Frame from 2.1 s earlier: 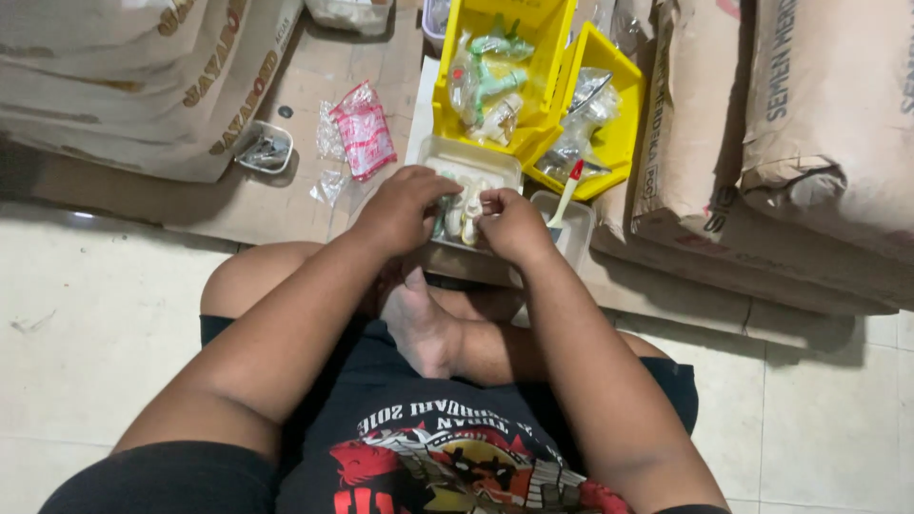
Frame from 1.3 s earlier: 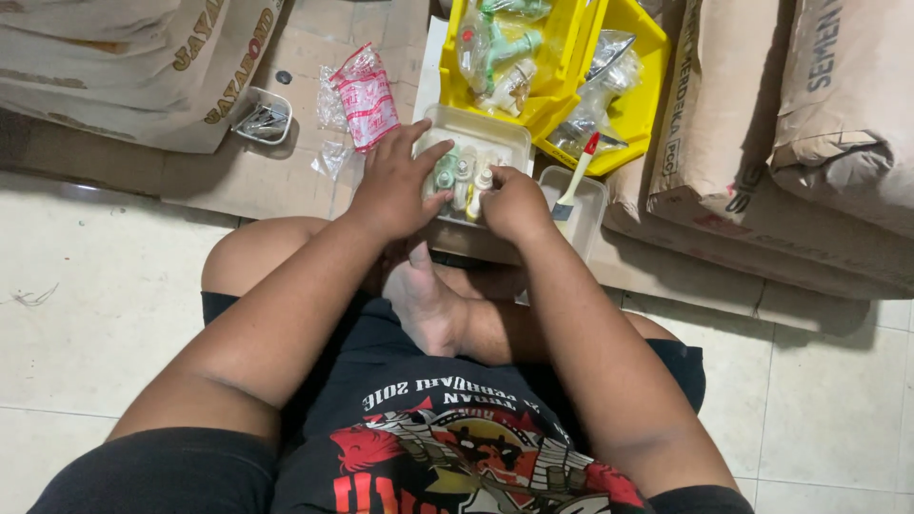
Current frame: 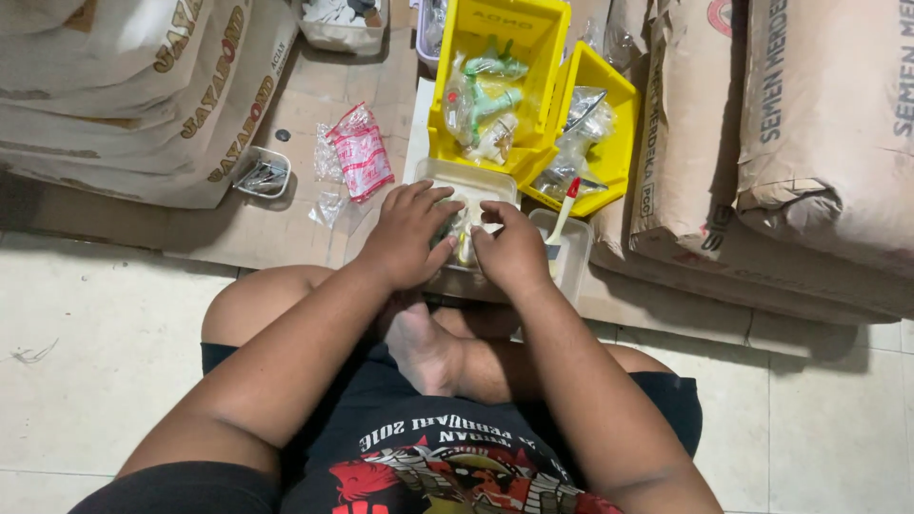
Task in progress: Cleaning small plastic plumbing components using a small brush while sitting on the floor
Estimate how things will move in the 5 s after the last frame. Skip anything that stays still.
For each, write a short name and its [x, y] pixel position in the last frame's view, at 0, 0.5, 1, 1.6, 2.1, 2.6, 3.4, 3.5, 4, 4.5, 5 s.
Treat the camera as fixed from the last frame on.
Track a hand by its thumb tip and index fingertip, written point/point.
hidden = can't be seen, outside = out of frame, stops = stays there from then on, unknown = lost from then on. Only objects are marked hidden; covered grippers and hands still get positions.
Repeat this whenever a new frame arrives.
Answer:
white plastic faucet with brass nozzle: [493, 140] [493, 140] [505, 128] [500, 133] [495, 138] [531, 215] [529, 310] [524, 309] [527, 297] [532, 289] [525, 288]
clear plastic wrapper: [491, 143] [491, 143] [505, 128] [500, 135] [496, 143] [537, 214] [534, 307] [529, 306] [532, 298] [536, 292] [529, 290]
left hand: [454, 242]/[461, 206] [473, 208]/[474, 188] [497, 159]/[504, 133] [507, 138]/[512, 128] [503, 145]/[489, 115] [492, 206]/[496, 168] [503, 300]/[503, 294] [496, 297]/[496, 294] [513, 281]/[506, 264] [503, 264]/[507, 250] [491, 268]/[499, 257]
right hand: [476, 229]/[484, 205] [505, 226]/[512, 211] [526, 174]/[535, 153] [533, 187]/[540, 170] [543, 215]/[550, 198] [554, 246]/[599, 190] [553, 310]/[564, 277] [549, 309]/[560, 278] [553, 303]/[567, 276] stops

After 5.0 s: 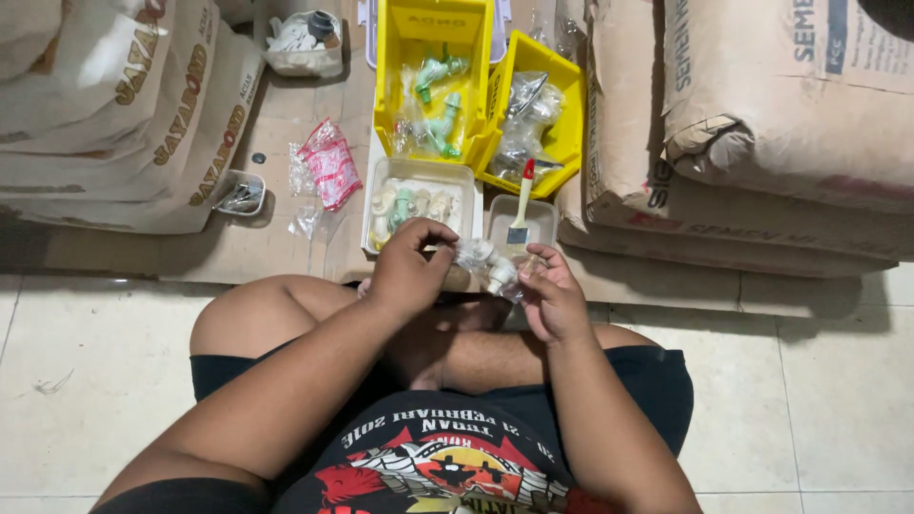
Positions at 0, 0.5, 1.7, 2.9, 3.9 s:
white plastic faucet with brass nozzle: [490, 267] [488, 255] [478, 261] [478, 250] [491, 247]
clear plastic wrapper: [494, 268] [491, 258] [479, 264] [482, 243] [494, 236]
left hand: [448, 248]/[453, 236] [454, 232]/[450, 216] [457, 238]/[445, 233] [501, 268]/[487, 246] [488, 268]/[474, 224]
right hand: [521, 275]/[533, 249] [508, 268]/[526, 244] [503, 275]/[512, 255] [502, 282]/[508, 258] [509, 278]/[515, 269]

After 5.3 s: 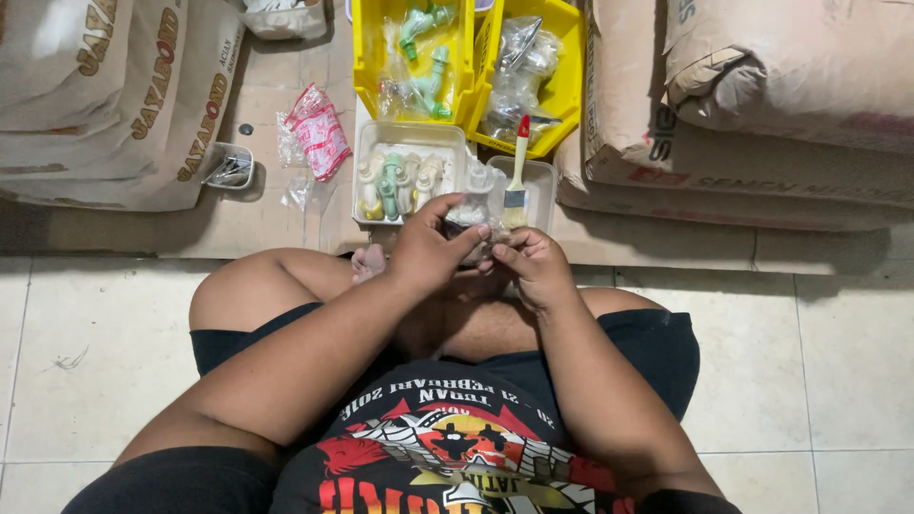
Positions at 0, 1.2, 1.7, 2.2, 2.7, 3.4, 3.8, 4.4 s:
white plastic faucet with brass nozzle: [473, 208] [485, 212] [478, 209] [488, 222] [487, 216] [507, 203] [509, 199] [525, 199]
clear plastic wrapper: [478, 204] [491, 215] [484, 211] [489, 226] [487, 215] [498, 205] [501, 201] [508, 197]
left hand: [485, 233]/[464, 198] [467, 230]/[464, 193] [459, 215]/[457, 182] [463, 228]/[470, 196] [453, 206]/[463, 181] [460, 193]/[463, 189] [463, 190]/[471, 177] [460, 217]/[462, 194]
right hand: [490, 249]/[503, 249] [518, 217]/[527, 214] [533, 216]/[519, 227] [515, 230]/[516, 218] [521, 226]/[525, 211] [538, 216]/[544, 208] [543, 213]/[554, 210] [566, 208]/[577, 211]

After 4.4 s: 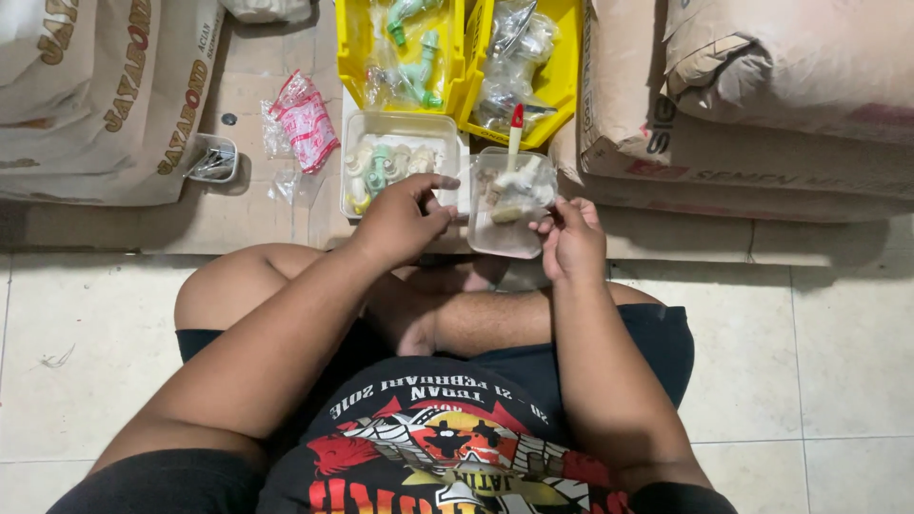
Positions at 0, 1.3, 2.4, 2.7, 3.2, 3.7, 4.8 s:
white plastic faucet with brass nozzle: [518, 191] [526, 210] [515, 210] [516, 210] [527, 203] [507, 207] [420, 186]
clear plastic wrapper: [500, 190] [465, 193] [495, 161] [501, 155] [490, 166] [475, 182] [475, 182]
small brush with red-tipped handle: [513, 148] [513, 148] [513, 148] [513, 148] [513, 148] [513, 148] [550, 178]
left hand: [450, 211]/[453, 187] [447, 172]/[454, 162] [493, 153]/[491, 132] [496, 168]/[480, 138] [510, 151]/[517, 101] [490, 224]/[491, 182] [418, 195]/[401, 173]
right hand: [560, 200]/[572, 203] [567, 207]/[578, 208] [549, 211]/[561, 208] [550, 209]/[561, 206] [567, 205]/[581, 203] [541, 203]/[546, 197] [517, 200]/[534, 200]

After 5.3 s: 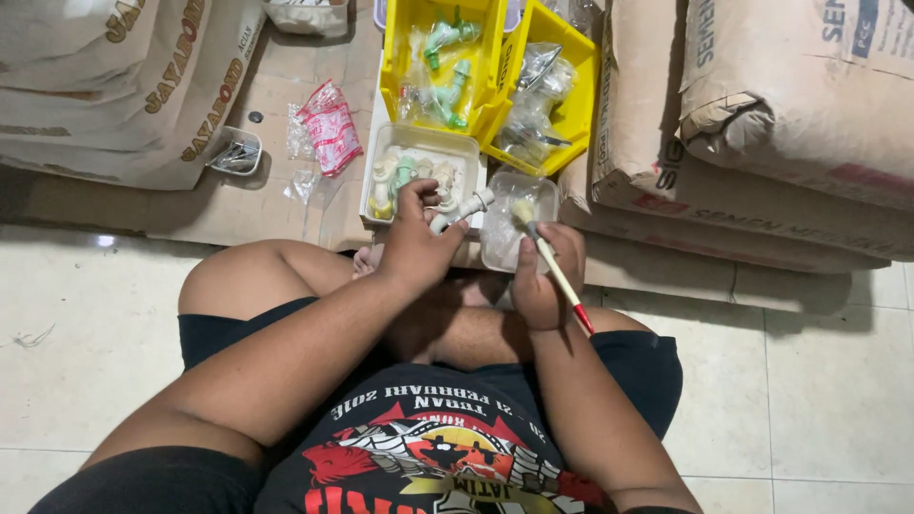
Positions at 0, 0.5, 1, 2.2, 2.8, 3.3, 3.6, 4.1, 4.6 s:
small brush with red-tipped handle: [553, 267] [540, 260] [545, 262] [546, 255] [536, 266] [548, 255] [551, 255] [541, 253] [558, 261]
left hand: [461, 221]/[432, 184] [479, 232]/[468, 196] [472, 231]/[463, 192] [484, 226]/[467, 208] [475, 223]/[472, 192] [475, 213]/[470, 187] [476, 213]/[477, 191] [472, 201]/[483, 183] [467, 205]/[480, 185]
right hand: [527, 238]/[539, 226] [513, 239]/[523, 227] [516, 240]/[523, 229] [516, 231]/[524, 223] [506, 240]/[517, 228] [520, 230]/[528, 223] [521, 232]/[528, 222] [512, 230]/[522, 221] [526, 235]/[536, 224]

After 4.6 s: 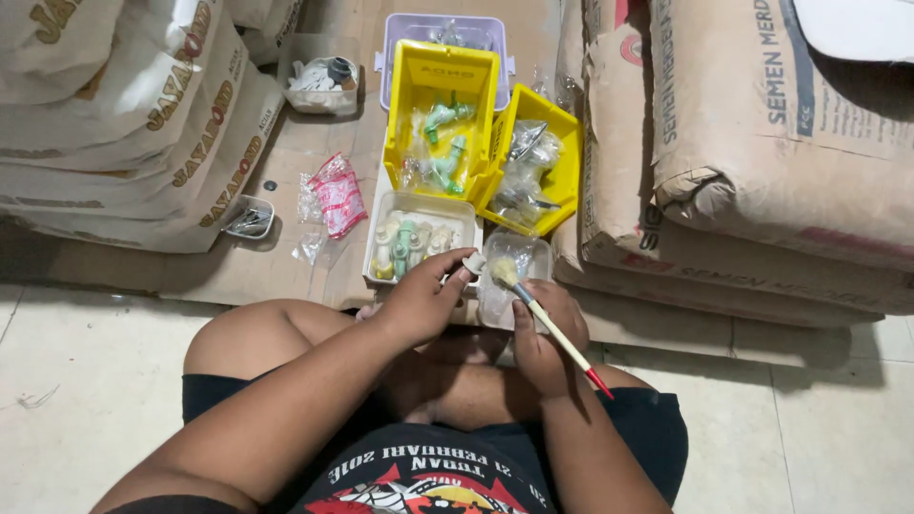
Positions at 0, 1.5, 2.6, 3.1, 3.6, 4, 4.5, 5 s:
white plastic faucet with brass nozzle: [468, 267] [469, 279] [457, 239] [464, 263] [457, 281] [455, 286] [457, 297] [470, 301]
small brush with red-tipped handle: [547, 323] [533, 317] [541, 324] [575, 346] [534, 350] [521, 368] [511, 380] [530, 354]
left hand: [461, 269]/[474, 250] [480, 290]/[477, 258] [457, 245]/[454, 207] [461, 278]/[460, 237] [460, 289]/[451, 254] [454, 296]/[447, 263] [450, 292]/[440, 265] [459, 297]/[452, 270]
right hand: [516, 298]/[525, 288] [492, 300]/[500, 299] [510, 294]/[509, 274] [521, 310]/[534, 286] [501, 322]/[504, 310] [492, 340]/[495, 328] [485, 351]/[488, 336] [501, 325]/[504, 314]

